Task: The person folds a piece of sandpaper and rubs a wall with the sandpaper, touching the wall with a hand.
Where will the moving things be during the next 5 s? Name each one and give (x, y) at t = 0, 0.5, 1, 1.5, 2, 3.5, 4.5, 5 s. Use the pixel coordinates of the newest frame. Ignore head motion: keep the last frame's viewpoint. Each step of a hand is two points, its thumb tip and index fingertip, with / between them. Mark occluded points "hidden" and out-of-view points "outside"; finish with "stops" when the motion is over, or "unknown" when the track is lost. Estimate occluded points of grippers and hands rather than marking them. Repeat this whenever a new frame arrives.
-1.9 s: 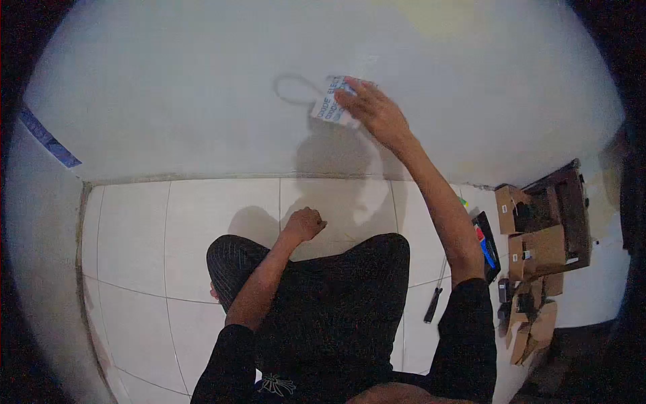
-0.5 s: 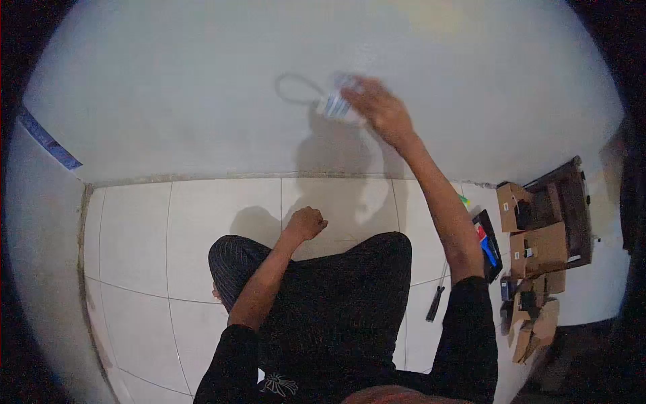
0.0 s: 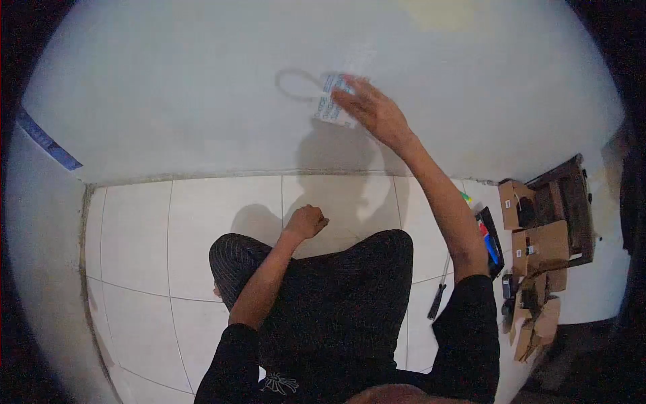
maroon sandpaper with printed white backing: (342, 99) (353, 80) (409, 52) (353, 190) (353, 206) (348, 206) (466, 43) (517, 60)
left hand: (329, 219)/(318, 221) (327, 219)/(318, 221) (326, 219)/(316, 220) (323, 220)/(315, 219) (323, 204)/(320, 188) (339, 190)/(328, 165) (332, 218)/(339, 205) (333, 222)/(339, 210)
right hand: (366, 96)/(350, 75) (373, 88)/(366, 64) (383, 81)/(379, 55) (356, 194)/(359, 187) (363, 203)/(366, 199) (356, 202)/(359, 196) (443, 44)/(461, 23) (497, 58)/(514, 43)

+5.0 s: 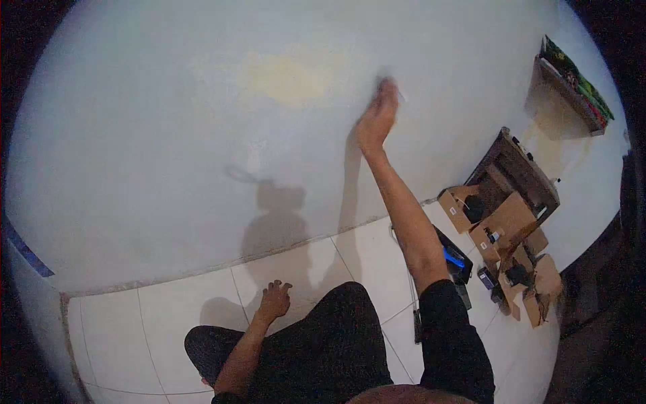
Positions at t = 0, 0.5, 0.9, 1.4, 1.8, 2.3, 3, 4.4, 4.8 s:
maroon sandpaper with printed white backing: (389, 91) (396, 85) (374, 88) (401, 74) (393, 89) (398, 84) (391, 92) (412, 97) (375, 91)
right hand: (371, 100)/(382, 77) (374, 98)/(375, 76) (388, 93)/(395, 76) (385, 84)/(397, 67) (382, 92)/(394, 79) (379, 98)/(393, 78) (384, 102)/(397, 81) (393, 100)/(406, 80) (377, 101)/(377, 79)

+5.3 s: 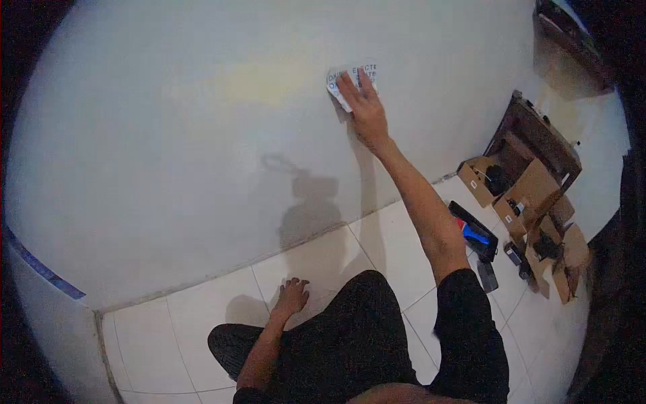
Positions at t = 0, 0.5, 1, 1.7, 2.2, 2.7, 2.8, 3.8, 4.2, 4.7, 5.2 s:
maroon sandpaper with printed white backing: (350, 85) (339, 82) (270, 175) (312, 270) (299, 275) (295, 264) (278, 251) (246, 146) (248, 146) (249, 144) (253, 144)
left hand: (306, 292)/(305, 281) (307, 292)/(306, 281) (304, 285)/(302, 274) (312, 286)/(312, 262) (297, 275)/(283, 257) (289, 274)/(292, 250) (278, 263)/(281, 237) (244, 159)/(256, 135) (236, 150)/(247, 122) (244, 153)/(254, 127) (239, 144)/(245, 117)
right hand: (361, 97)/(357, 69) (357, 96)/(350, 67) (288, 187)/(267, 177) (312, 261)/(305, 261) (309, 265)/(307, 267) (310, 261)/(306, 260) (312, 257)/(307, 255) (305, 266)/(305, 259) stops

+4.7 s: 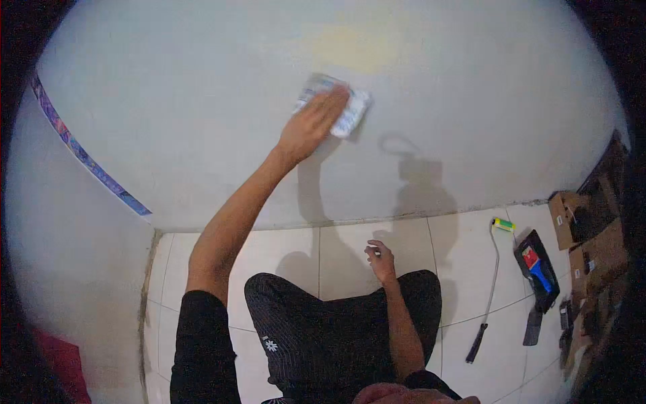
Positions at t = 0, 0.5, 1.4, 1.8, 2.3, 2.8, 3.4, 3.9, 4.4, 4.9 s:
maroon sandpaper with printed white backing: (333, 105) (337, 105) (335, 103) (315, 86) (323, 79) (337, 94) (352, 114) (355, 111) (360, 109) (334, 108)
left hand: (327, 113)/(340, 89) (322, 104)/(332, 77) (328, 111)/(341, 85) (318, 106)/(332, 77) (329, 99)/(341, 72) (341, 112)/(357, 87) (347, 123)/(366, 102) (350, 118)/(367, 95) (351, 117)/(369, 97) (323, 112)/(343, 90)

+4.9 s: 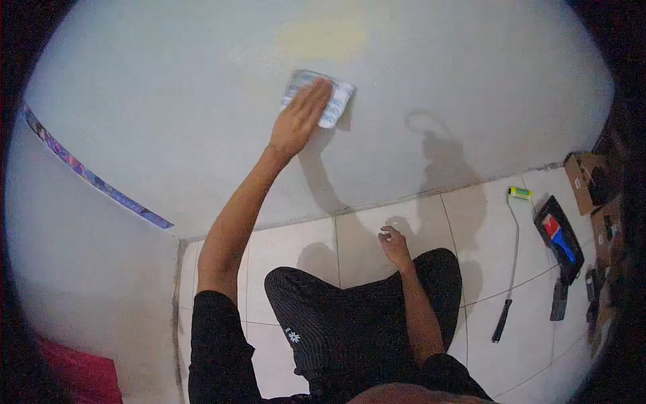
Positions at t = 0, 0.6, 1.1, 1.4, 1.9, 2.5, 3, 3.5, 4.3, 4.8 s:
maroon sandpaper with printed white backing: (318, 97) (278, 73) (276, 71) (293, 78) (305, 88) (291, 79) (310, 86) (312, 82) (317, 83) (312, 81)
left hand: (308, 103)/(323, 79) (294, 90)/(300, 62) (297, 91)/(306, 64) (296, 89)/(300, 63) (300, 98)/(307, 72) (293, 96)/(305, 69) (306, 97)/(315, 71) (308, 94)/(325, 72) (310, 93)/(327, 73) (307, 90)/(323, 67)

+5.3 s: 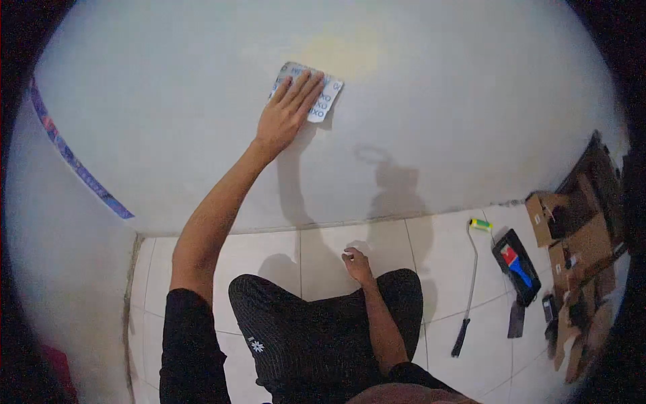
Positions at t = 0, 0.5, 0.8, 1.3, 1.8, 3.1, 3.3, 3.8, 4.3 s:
maroon sandpaper with printed white backing: (306, 92) (337, 186) (329, 283) (341, 281) (341, 279) hidden hidden hidden hidden
left hand: (306, 108)/(324, 83) (327, 196)/(339, 177) (321, 270)/(322, 265) (332, 269)/(331, 263) (339, 274)/(338, 266) unknown
right hand: (342, 253)/(346, 247) (343, 254)/(346, 248) (345, 254)/(344, 251) (339, 264)/(339, 262) (337, 268)/(340, 259) outside outside outside (433, 378)/(430, 373)

